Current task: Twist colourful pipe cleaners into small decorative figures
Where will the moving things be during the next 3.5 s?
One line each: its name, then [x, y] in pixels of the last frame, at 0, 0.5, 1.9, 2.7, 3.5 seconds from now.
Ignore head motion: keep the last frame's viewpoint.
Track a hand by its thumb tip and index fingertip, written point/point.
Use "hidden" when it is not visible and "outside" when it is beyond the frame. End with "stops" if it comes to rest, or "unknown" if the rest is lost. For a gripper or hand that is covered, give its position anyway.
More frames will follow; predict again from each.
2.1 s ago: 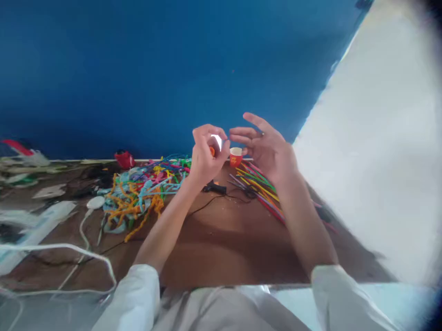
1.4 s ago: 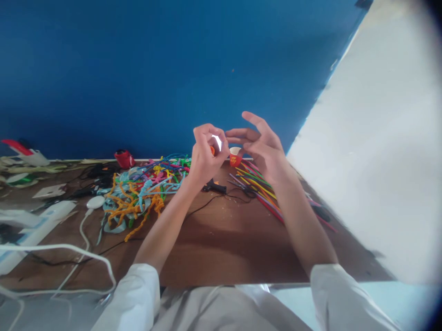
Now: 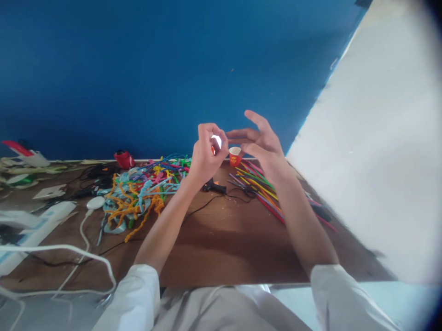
left hand: [226, 144]/[220, 132] [228, 142]/[218, 135] [228, 140]/[214, 135] [229, 140]/[211, 126] [227, 139]/[213, 129]
right hand: [240, 146]/[245, 113] [247, 142]/[246, 111] [240, 147]/[242, 112] [251, 134]/[245, 115] [239, 146]/[245, 111]

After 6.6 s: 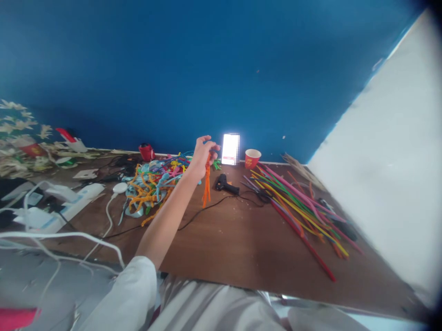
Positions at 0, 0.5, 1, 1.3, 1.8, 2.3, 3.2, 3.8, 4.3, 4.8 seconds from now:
orange twisted pipe cleaner figure: [208, 177] [207, 179] [213, 185] [198, 187] [194, 182] [201, 184] hidden hidden [215, 176] [217, 182]
left hand: [216, 144]/[211, 138] [217, 144]/[212, 138] [246, 153]/[239, 163] [241, 162]/[235, 168] [231, 154]/[229, 159] [236, 153]/[228, 162] [234, 158]/[234, 149] [229, 159]/[233, 151] [228, 151]/[220, 142] [235, 152]/[223, 141]

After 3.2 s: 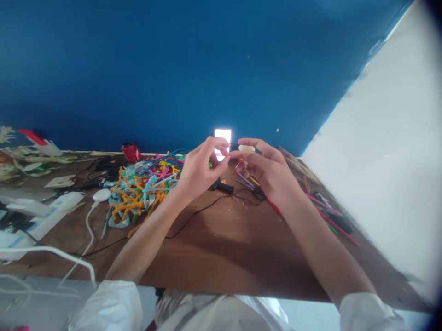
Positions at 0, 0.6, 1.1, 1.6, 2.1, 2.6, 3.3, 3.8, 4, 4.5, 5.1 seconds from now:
orange twisted pipe cleaner figure: hidden hidden [205, 182] [208, 187] hidden hidden hidden [213, 180] [213, 177] [210, 170] [184, 177]
left hand: [226, 158]/[226, 149] [221, 159]/[224, 150] [218, 151]/[209, 140] [227, 152]/[213, 139] [230, 165]/[228, 146] [225, 165]/[229, 154] [224, 155]/[212, 143] [212, 149]/[210, 146] [205, 138]/[208, 147] [208, 138]/[203, 146] [205, 146]/[200, 147]
right hand: [242, 154]/[241, 144] [238, 158]/[240, 143] [237, 157]/[240, 145] [236, 157]/[238, 149] [236, 157]/[238, 150] [235, 161]/[235, 150] [238, 161]/[236, 149] [223, 170]/[223, 164] [212, 181]/[211, 167] [218, 181]/[223, 182] [221, 189]/[222, 183]

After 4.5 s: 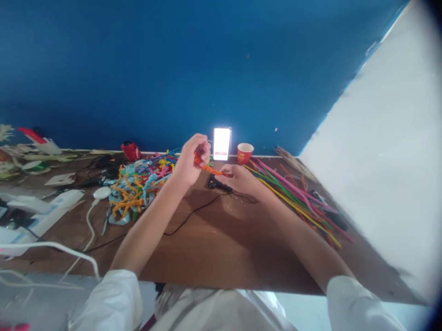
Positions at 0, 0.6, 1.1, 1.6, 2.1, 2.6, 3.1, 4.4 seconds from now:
orange twisted pipe cleaner figure: [209, 168] [184, 175] [175, 170] hidden hidden hidden hidden hidden
black hot glue gun: [218, 185] [216, 182] [225, 166] [227, 170] [226, 173] [226, 173] [225, 173] [234, 168]
left hand: [207, 137]/[202, 144] [204, 144]/[200, 146] [187, 131]/[186, 136] [204, 163]/[209, 166] [210, 178]/[213, 179] [203, 169]/[207, 171] [204, 169]/[208, 172] [209, 178]/[212, 179]
right hand: [217, 179]/[222, 181] [220, 188]/[220, 181] [225, 171]/[226, 170] [227, 176]/[232, 179] [226, 177]/[234, 185] [226, 176]/[235, 185] [224, 177]/[231, 185] [233, 174]/[239, 179]

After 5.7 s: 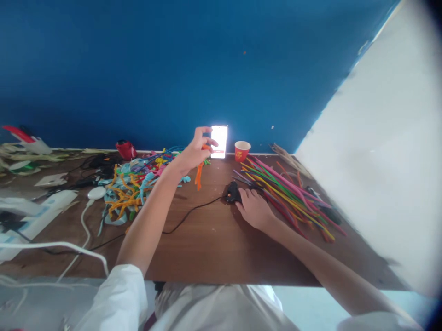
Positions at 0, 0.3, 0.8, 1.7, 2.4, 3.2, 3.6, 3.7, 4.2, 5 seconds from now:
orange twisted pipe cleaner figure: [200, 172] [207, 165] [217, 146] [276, 125] [276, 125] [278, 124] stops
left hand: [207, 157]/[211, 134] [211, 151]/[210, 125] [210, 143]/[208, 134] [208, 182]/[213, 180] stops
right hand: [238, 202]/[240, 193] [238, 194]/[238, 192] [221, 154]/[225, 162] [270, 131]/[267, 137] [270, 132]/[269, 138] [273, 132]/[271, 138] [274, 131]/[274, 138] stops

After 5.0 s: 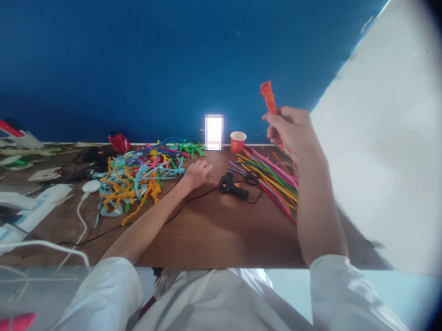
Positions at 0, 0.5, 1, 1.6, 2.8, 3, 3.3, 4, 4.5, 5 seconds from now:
orange twisted pipe cleaner figure: [273, 109] [272, 109] [273, 108] [265, 117] [250, 140] stops
right hand: [267, 117]/[266, 124] [268, 118]/[267, 124] [268, 117]/[268, 125] [259, 121]/[256, 129] [250, 146]/[251, 151] [250, 145]/[249, 151] [248, 147]/[251, 153] stops

